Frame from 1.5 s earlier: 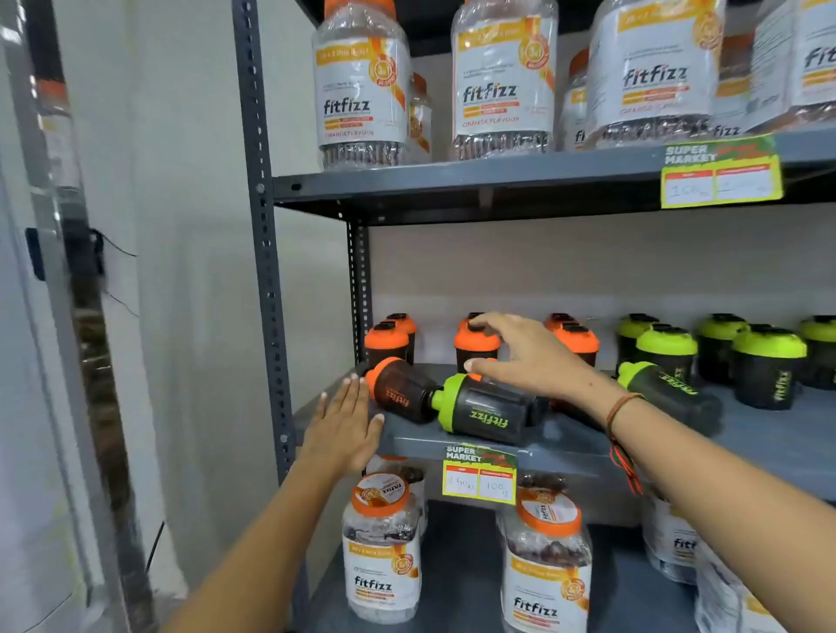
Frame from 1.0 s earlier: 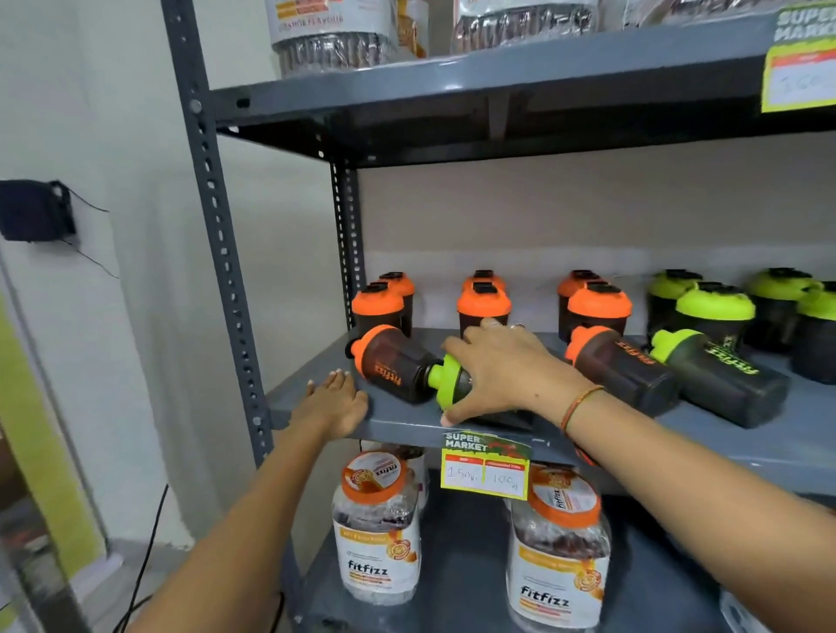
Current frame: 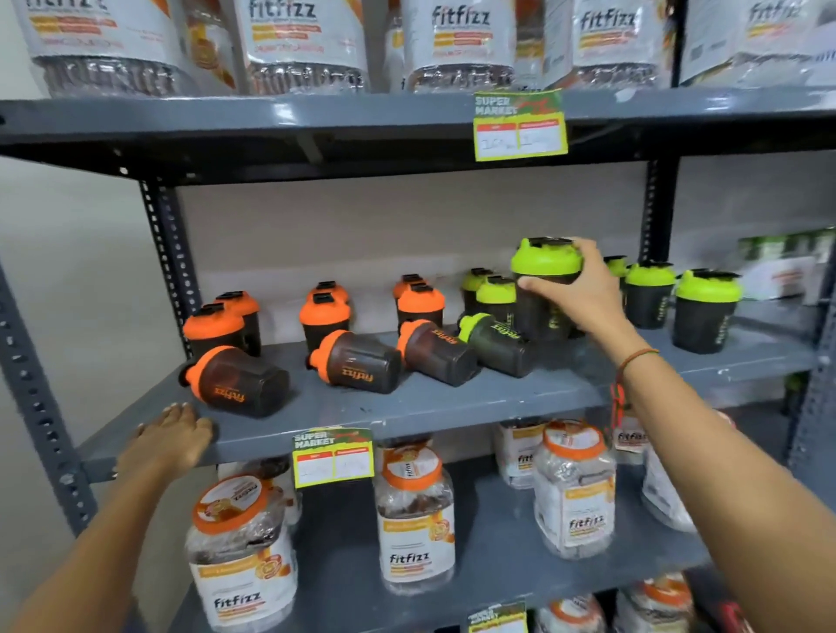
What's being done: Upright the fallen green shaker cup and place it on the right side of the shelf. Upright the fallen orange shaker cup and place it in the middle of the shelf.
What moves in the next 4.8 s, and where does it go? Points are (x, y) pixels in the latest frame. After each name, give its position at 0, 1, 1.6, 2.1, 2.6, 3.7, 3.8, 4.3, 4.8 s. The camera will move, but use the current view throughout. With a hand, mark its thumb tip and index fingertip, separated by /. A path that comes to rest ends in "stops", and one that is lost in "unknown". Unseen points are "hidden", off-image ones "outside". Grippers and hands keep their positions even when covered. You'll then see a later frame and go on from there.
black shaker cup with green lid: (546, 287) (604, 322) stops
black shaker cup with green lid and loop: (496, 343) (496, 343) (500, 336) (526, 333) stops
black shaker cup with orange lid and loop: (439, 352) (439, 352) (439, 352) (439, 352) (439, 352) (449, 339) (449, 345) (439, 346) (439, 346)
left hand: (201, 419)/(193, 424) (187, 424)/(186, 432) (188, 424)/(188, 426) (193, 425)/(194, 427) (194, 421)/(194, 424) (197, 419)/(191, 409) (197, 420)/(191, 410) (198, 420)/(190, 416) (198, 418)/(186, 406)
right hand: (520, 278)/(560, 241) (518, 284)/(532, 263) (481, 334)/(503, 309) (498, 339)/(542, 298) (481, 304)/(511, 265) (422, 341)/(463, 301) (421, 348)/(465, 310) (393, 310)/(424, 265) (322, 386)/(349, 337)

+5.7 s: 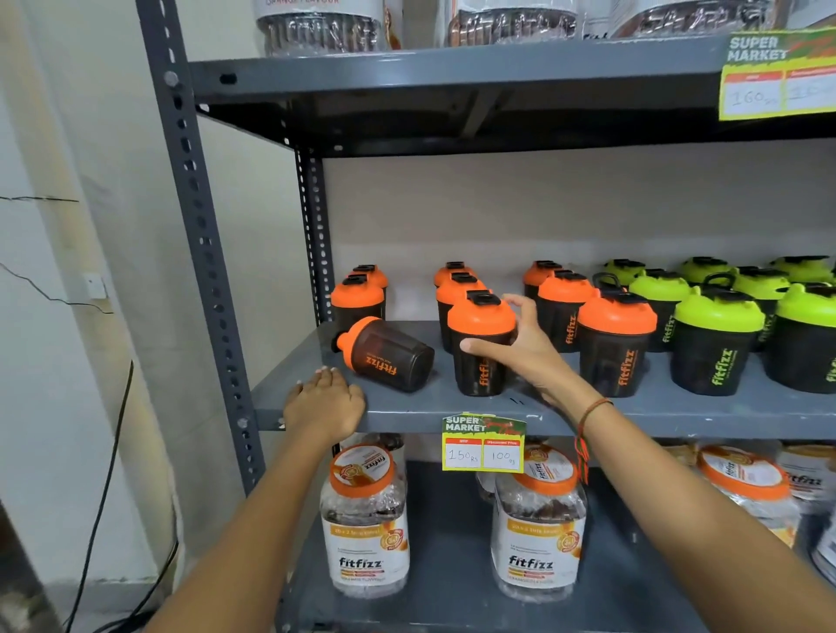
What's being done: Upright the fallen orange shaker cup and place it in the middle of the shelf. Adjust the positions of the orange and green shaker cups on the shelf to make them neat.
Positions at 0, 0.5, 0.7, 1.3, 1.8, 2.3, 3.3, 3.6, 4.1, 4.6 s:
black shaker cup with orange lid: (385, 354) (382, 356) (385, 353) (360, 338) (351, 342) stops
left hand: (352, 383)/(335, 370) (323, 385)/(306, 370) (321, 385)/(305, 369) (323, 384)/(306, 368) (324, 376)/(309, 368) (378, 374)/(354, 343) (375, 369)/(348, 347) (377, 371)/(346, 342) (512, 359)/(481, 316) (651, 374)/(592, 351)
right hand: (463, 343)/(499, 299) (346, 326)/(364, 281) (351, 362)/(379, 312) (334, 337)/(379, 297) (397, 358)/(423, 313) (472, 364)/(496, 317) (471, 380)/(487, 327) (470, 380)/(484, 328) (661, 333)/(708, 307) (703, 366)/(722, 317)

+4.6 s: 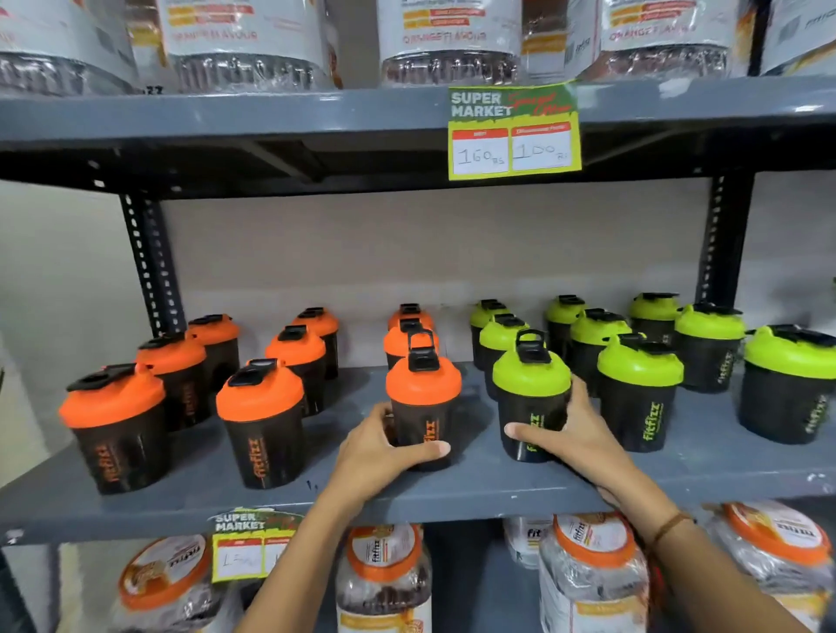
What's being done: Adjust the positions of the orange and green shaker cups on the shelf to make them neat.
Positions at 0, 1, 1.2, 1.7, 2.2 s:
black shaker cup with green lid: (640, 394) (640, 394) (640, 394) (630, 392) (661, 398)
left hand: (449, 448)/(411, 416) (478, 446)/(432, 413) (725, 530)/(656, 416) (690, 425)/(607, 391) (727, 437)/(643, 400)
right hand: (507, 435)/(545, 372) (596, 422)/(617, 387) (744, 387)/(787, 364) (767, 421)/(795, 382) (779, 429)/(786, 384)

